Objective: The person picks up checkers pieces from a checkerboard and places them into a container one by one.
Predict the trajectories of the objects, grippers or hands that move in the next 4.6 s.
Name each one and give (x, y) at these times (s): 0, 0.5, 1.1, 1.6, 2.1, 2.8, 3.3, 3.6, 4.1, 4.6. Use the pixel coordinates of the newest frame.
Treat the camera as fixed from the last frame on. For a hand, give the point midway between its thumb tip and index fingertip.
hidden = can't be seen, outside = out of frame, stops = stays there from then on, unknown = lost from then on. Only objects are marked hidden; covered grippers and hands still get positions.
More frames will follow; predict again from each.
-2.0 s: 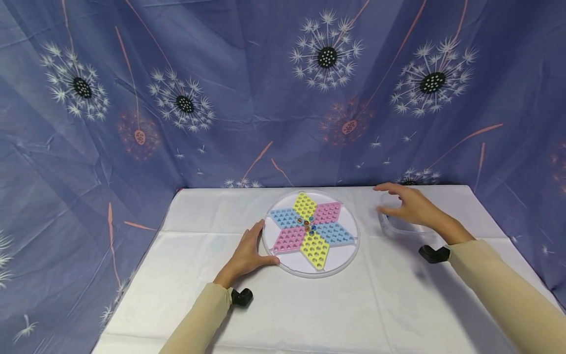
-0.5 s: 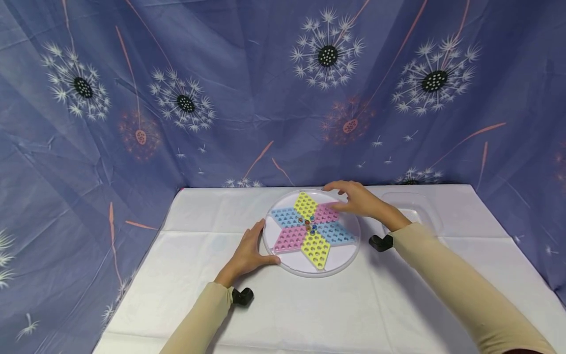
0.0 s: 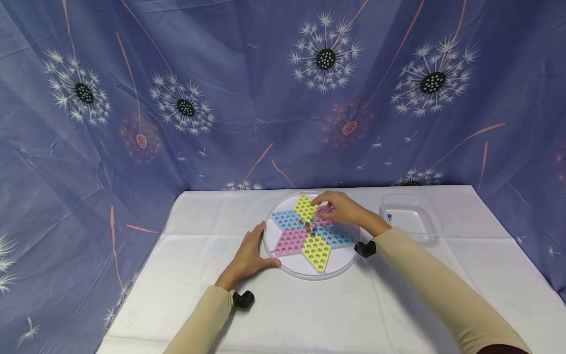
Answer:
light blue glass marble: (312, 221) (312, 221) (312, 222) (312, 221) (313, 221) (316, 213) (318, 208) (319, 207) (327, 205) (349, 199)
right hand: (320, 211) (317, 221) (317, 223) (317, 223) (317, 223) (322, 214) (323, 210) (324, 209) (333, 207) (355, 202)

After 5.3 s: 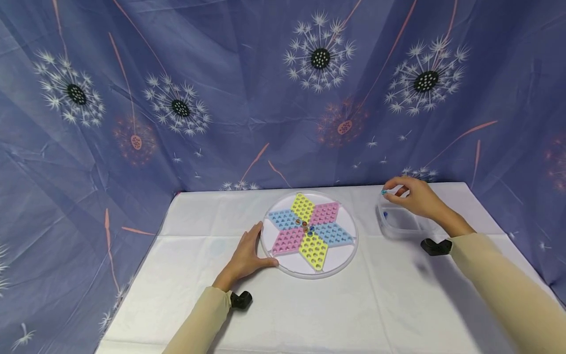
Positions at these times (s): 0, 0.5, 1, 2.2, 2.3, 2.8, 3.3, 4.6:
light blue glass marble: (385, 193) (395, 195) (392, 203) (390, 210) (390, 210) hidden hidden (388, 219)
right hand: (390, 194) (401, 197) (398, 206) (396, 213) (396, 213) (394, 211) (395, 209) (364, 192)

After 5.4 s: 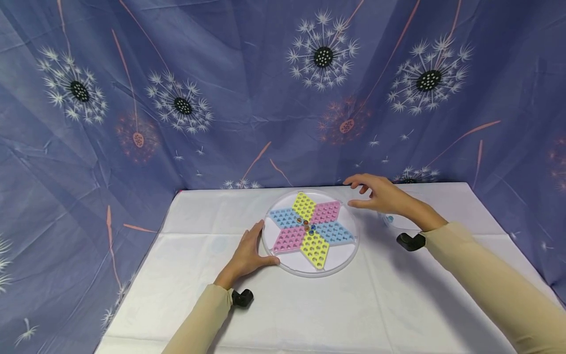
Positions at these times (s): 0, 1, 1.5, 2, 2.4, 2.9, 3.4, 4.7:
dark blue glass marble: (313, 227) (313, 227) (313, 227) (313, 227) (313, 227) (314, 227) (313, 226) (310, 206)
right hand: (352, 194) (322, 212) (318, 222) (318, 227) (317, 229) (318, 229) (317, 229) (316, 208)

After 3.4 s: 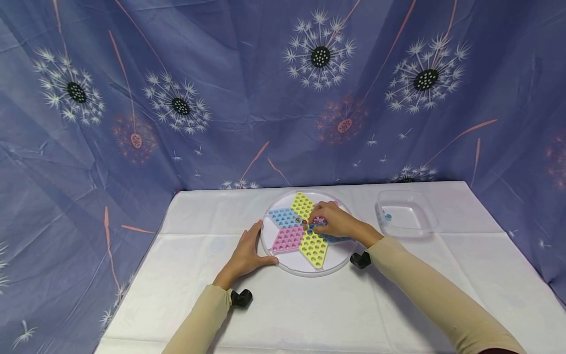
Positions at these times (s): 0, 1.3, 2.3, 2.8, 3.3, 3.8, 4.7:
dark blue glass marble: (311, 226) (309, 206) (313, 207) (337, 202) (366, 199) (390, 200) (392, 205)
right hand: (316, 229) (314, 208) (319, 208) (342, 204) (371, 201) (394, 202) (397, 207)

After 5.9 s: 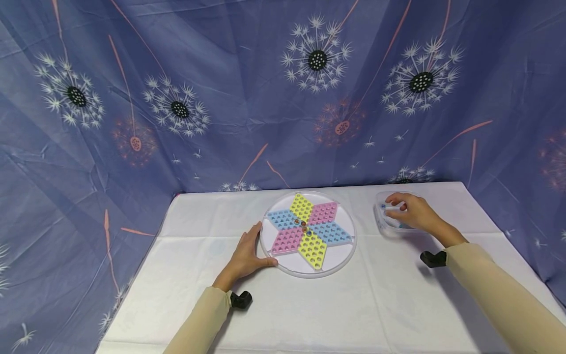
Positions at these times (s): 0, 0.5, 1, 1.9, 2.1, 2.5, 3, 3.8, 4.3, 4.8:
right hand: (391, 208) (391, 207) (385, 200) (370, 191) (366, 191) (354, 194) (331, 204) (314, 221) (313, 231) (314, 235)

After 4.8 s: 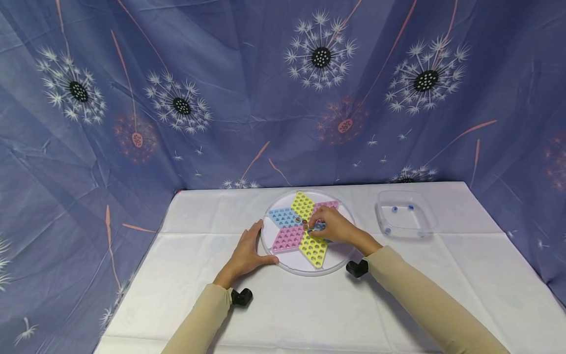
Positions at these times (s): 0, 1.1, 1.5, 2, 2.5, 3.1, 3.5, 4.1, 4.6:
dark blue glass marble: (310, 230) (310, 228) (311, 216) (311, 206) (310, 203) (314, 203) (325, 200) (351, 196) (371, 194)
right hand: (315, 234) (316, 231) (316, 219) (315, 208) (315, 206) (319, 205) (330, 202) (356, 198) (376, 196)

